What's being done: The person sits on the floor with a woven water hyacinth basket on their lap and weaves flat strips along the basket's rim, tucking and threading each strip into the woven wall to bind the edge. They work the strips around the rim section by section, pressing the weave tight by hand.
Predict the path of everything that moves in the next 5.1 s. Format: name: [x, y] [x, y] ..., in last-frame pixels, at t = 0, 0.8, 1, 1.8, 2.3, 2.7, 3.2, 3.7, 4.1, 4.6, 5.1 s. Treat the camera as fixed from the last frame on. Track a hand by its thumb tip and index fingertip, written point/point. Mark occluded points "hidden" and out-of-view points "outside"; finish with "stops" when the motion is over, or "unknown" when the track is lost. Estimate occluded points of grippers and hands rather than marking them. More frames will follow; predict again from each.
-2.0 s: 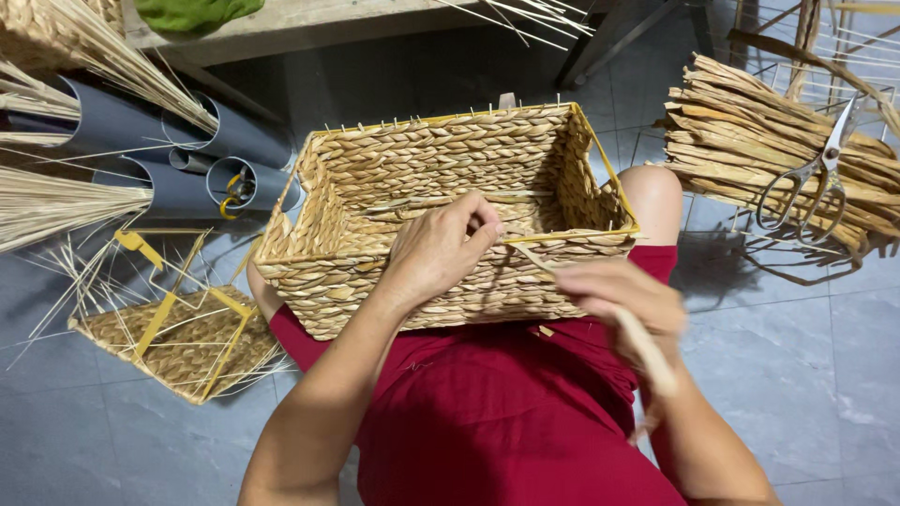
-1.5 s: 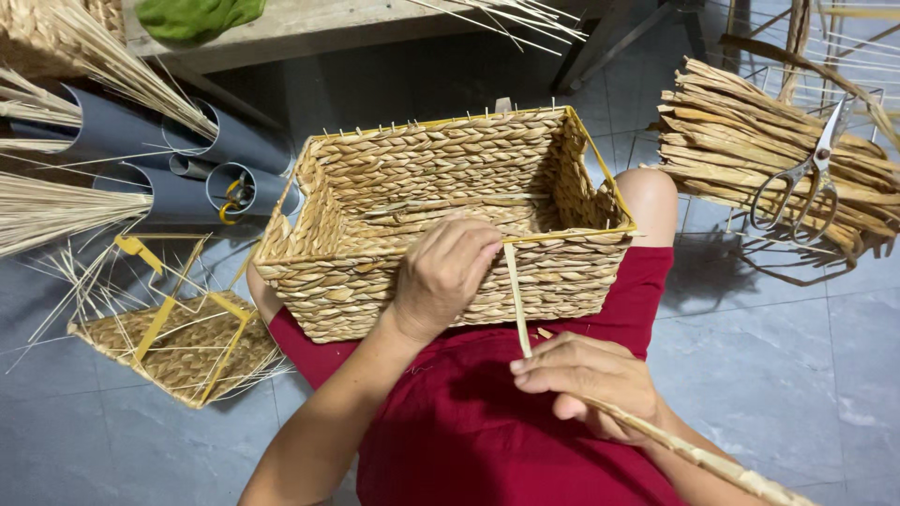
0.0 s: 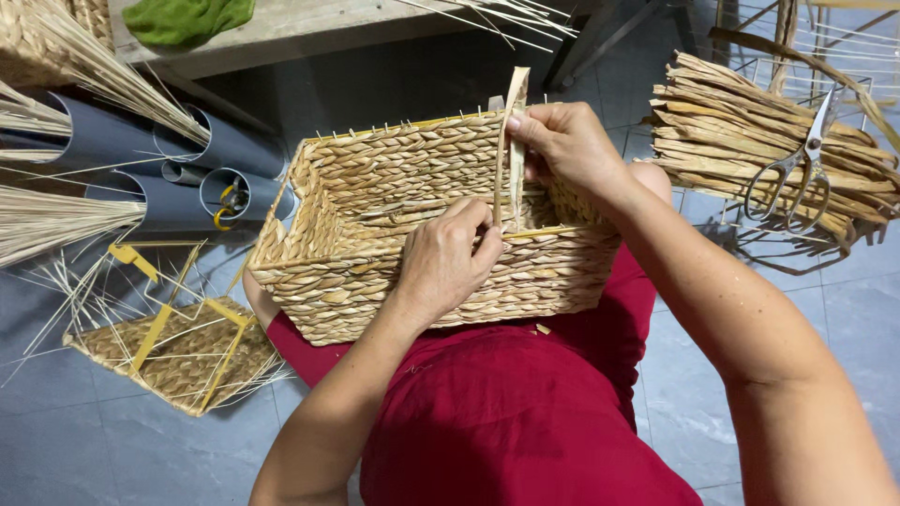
flat water hyacinth strip: [515, 119] [508, 150] [504, 155] [511, 255] [517, 365] [664, 316] [606, 127] [563, 72] [528, 146] [511, 168] [511, 197]
left hand: [496, 228]/[484, 228] [506, 252]/[487, 231] [502, 252]/[483, 223] [500, 232]/[488, 234] [502, 230]/[488, 234] [499, 246]/[497, 235] [515, 246]/[506, 229] [518, 229]/[501, 229] [511, 245]/[497, 240] [507, 252]/[497, 225] [502, 233]/[496, 231]
right hand: [510, 116]/[507, 145] [504, 144]/[499, 167] [500, 160]/[494, 179] [535, 301]/[543, 294] [526, 301]/[510, 283] [638, 327]/[625, 321] [627, 116]/[631, 112] [574, 45]/[563, 45] [525, 114]/[514, 136] [503, 148]/[500, 171] [535, 245]/[536, 222]

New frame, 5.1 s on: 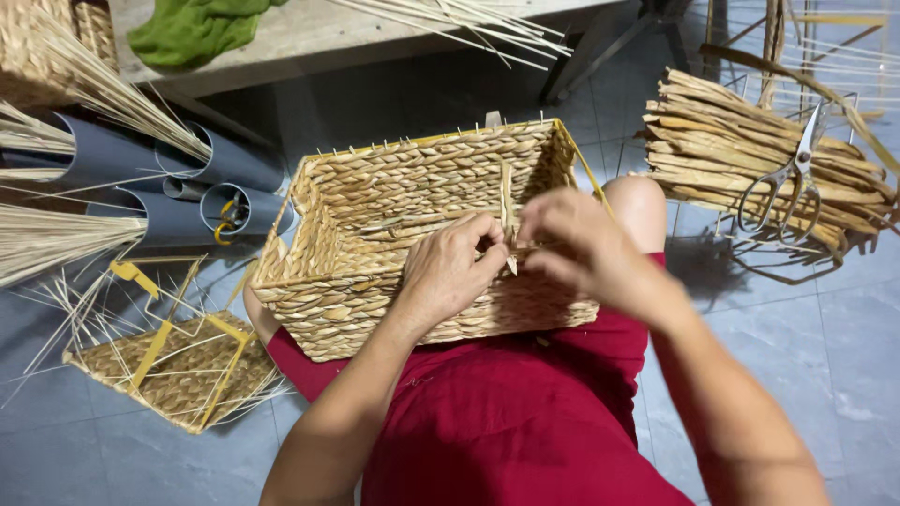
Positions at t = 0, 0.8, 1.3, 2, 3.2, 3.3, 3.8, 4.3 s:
flat water hyacinth strip: [508, 211] [576, 362] [679, 325] [471, 84] [522, 184] [519, 188] [518, 185] [519, 180]
left hand: [500, 246]/[493, 244] [498, 244]/[488, 247] [499, 254]/[496, 242] [511, 240]/[499, 240] [517, 264]/[504, 250] [513, 265]/[499, 248] [502, 253]/[493, 255] [501, 243]/[492, 250]
right hand: [532, 258]/[534, 235] [550, 320]/[528, 295] [626, 304]/[597, 297] [469, 93]/[463, 58] [516, 167]/[508, 184] [511, 179]/[504, 194] [538, 263]/[534, 239] [532, 264]/[524, 255]

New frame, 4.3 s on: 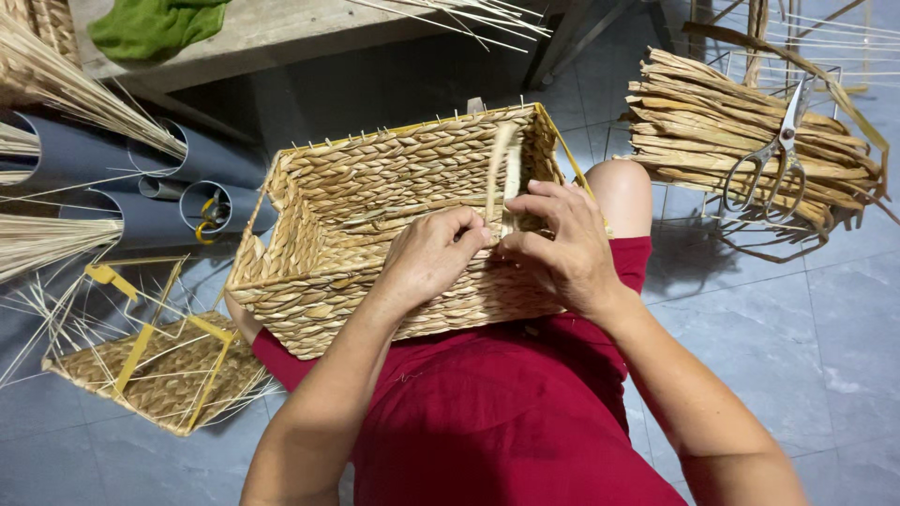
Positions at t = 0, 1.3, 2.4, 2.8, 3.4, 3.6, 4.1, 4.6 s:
flat water hyacinth strip: [502, 166] [681, 296] [518, 97] [523, 154] [500, 186] [501, 189] [511, 264] [568, 356]
left hand: [486, 231]/[478, 239] [485, 235]/[476, 234] [507, 225]/[496, 228] [497, 244]/[482, 238] [499, 249]/[483, 233] [496, 240]/[484, 235] [498, 230]/[485, 231] [499, 227]/[483, 231]
right hand: [518, 252]/[510, 242] [585, 273]/[573, 271] [522, 71]/[514, 55] [529, 120]/[514, 137] [494, 167]/[488, 184] [511, 182]/[507, 173] [535, 316]/[544, 310] [529, 299]/[512, 277]

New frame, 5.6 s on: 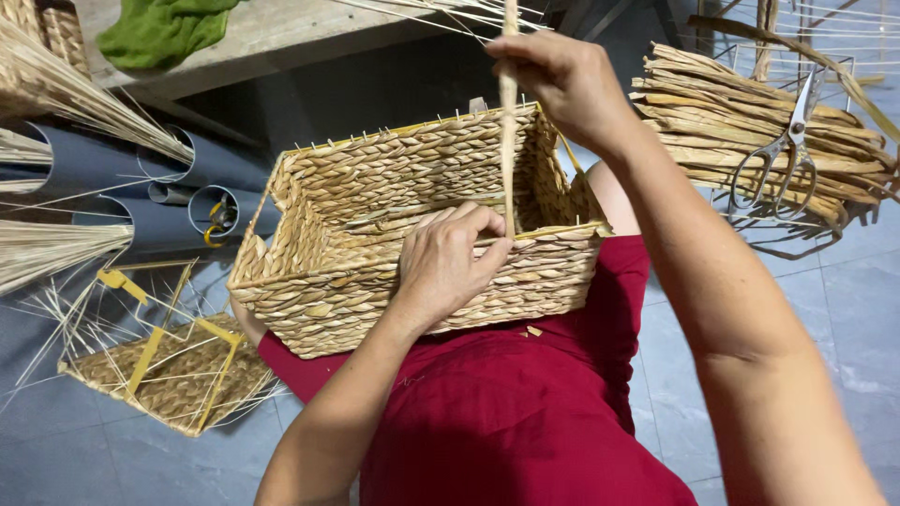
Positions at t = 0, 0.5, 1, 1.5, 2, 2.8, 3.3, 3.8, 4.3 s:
flat water hyacinth strip: [508, 98] [515, 173] [504, 184] [509, 196] [552, 309] [621, 345] [499, 119] [528, 174] [513, 195]
left hand: [509, 240]/[493, 236] [512, 252]/[495, 240] [509, 251]/[487, 230] [510, 234]/[498, 233] [509, 231]/[493, 234] [509, 263]/[511, 240] [509, 226]/[504, 229] [528, 250]/[514, 239] [519, 254]/[501, 237]
right hand: [517, 62]/[502, 38] [512, 136]/[501, 155] [497, 169]/[490, 181] [544, 217]/[540, 192] [612, 356]/[614, 357] [565, 314]/[547, 300] [489, 101]/[479, 68] [534, 138]/[529, 160] [513, 183]/[506, 196]

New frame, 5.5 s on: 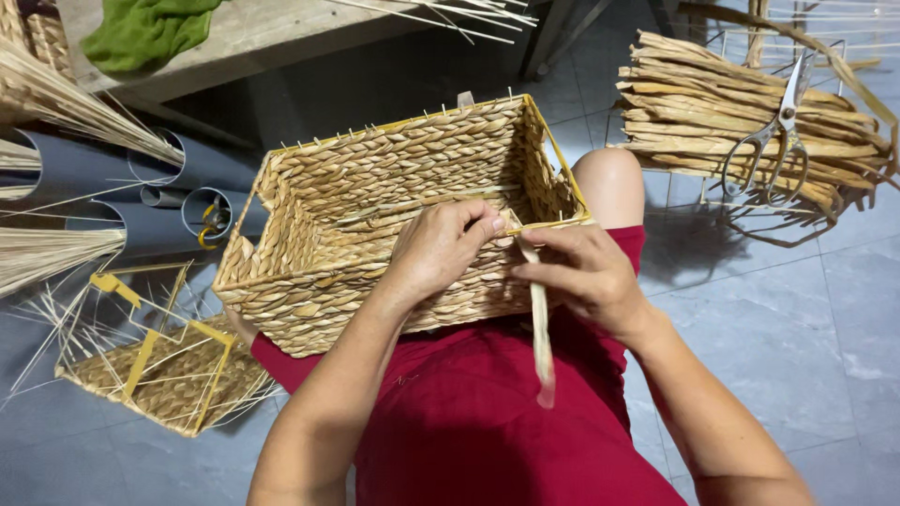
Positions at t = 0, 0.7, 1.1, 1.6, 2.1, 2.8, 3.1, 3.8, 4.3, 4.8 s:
flat water hyacinth strip: [540, 316] [525, 237] [494, 121] [500, 134] [518, 174] [505, 136] [526, 177] [511, 198] [517, 213] [548, 297]
left hand: [502, 220]/[496, 226] [493, 246]/[503, 225] [512, 233]/[499, 225] [516, 208]/[506, 219] [521, 233]/[502, 226] [501, 210]/[511, 217] [516, 239]/[494, 232] [509, 245]/[501, 219] [511, 226]/[501, 228] [515, 227]/[501, 232]
right hand: [548, 281]/[525, 268] [542, 248]/[524, 230] [532, 228]/[539, 219] [536, 189]/[510, 165] [529, 143]/[522, 128] [502, 167]/[480, 136] [536, 141]/[523, 141] [509, 168]/[501, 180] [548, 242]/[535, 218] [583, 294]/[566, 273]

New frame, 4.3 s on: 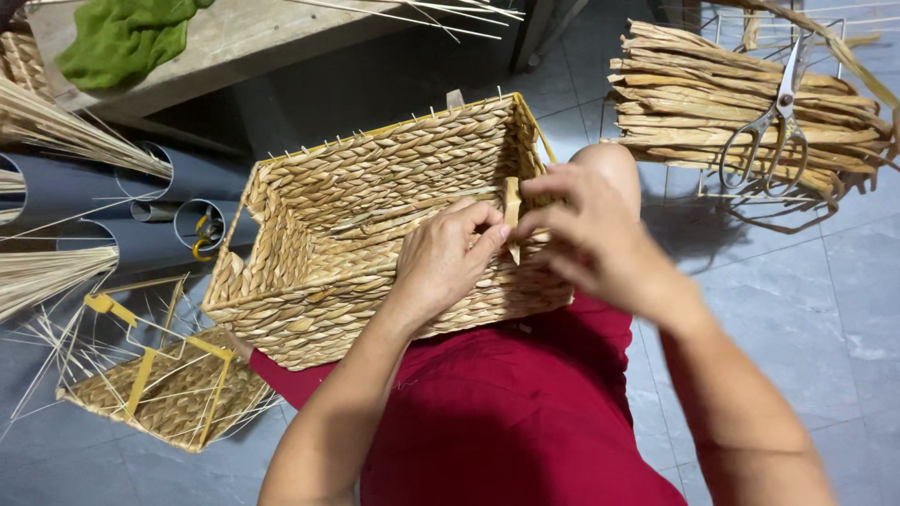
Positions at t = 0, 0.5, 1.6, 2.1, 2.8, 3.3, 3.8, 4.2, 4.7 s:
flat water hyacinth strip: [512, 214] [548, 297] [508, 141] [529, 187] [526, 191] [522, 208] [563, 289] [614, 254] [565, 227]
left hand: [507, 227]/[497, 229] [510, 227]/[497, 233] [511, 225]/[505, 226] [532, 240]/[511, 229] [530, 247]/[508, 229] [509, 230]/[498, 235] [517, 221]/[503, 230] [508, 238]/[500, 229] [511, 240]/[519, 229]
right hand: [545, 242]/[530, 219] [583, 294]/[564, 273] [521, 126]/[500, 104] [529, 165]/[516, 167] [524, 184]/[516, 178] [560, 245]/[548, 219] [584, 280]/[564, 265] [589, 259]/[583, 250] [550, 214]/[544, 201]

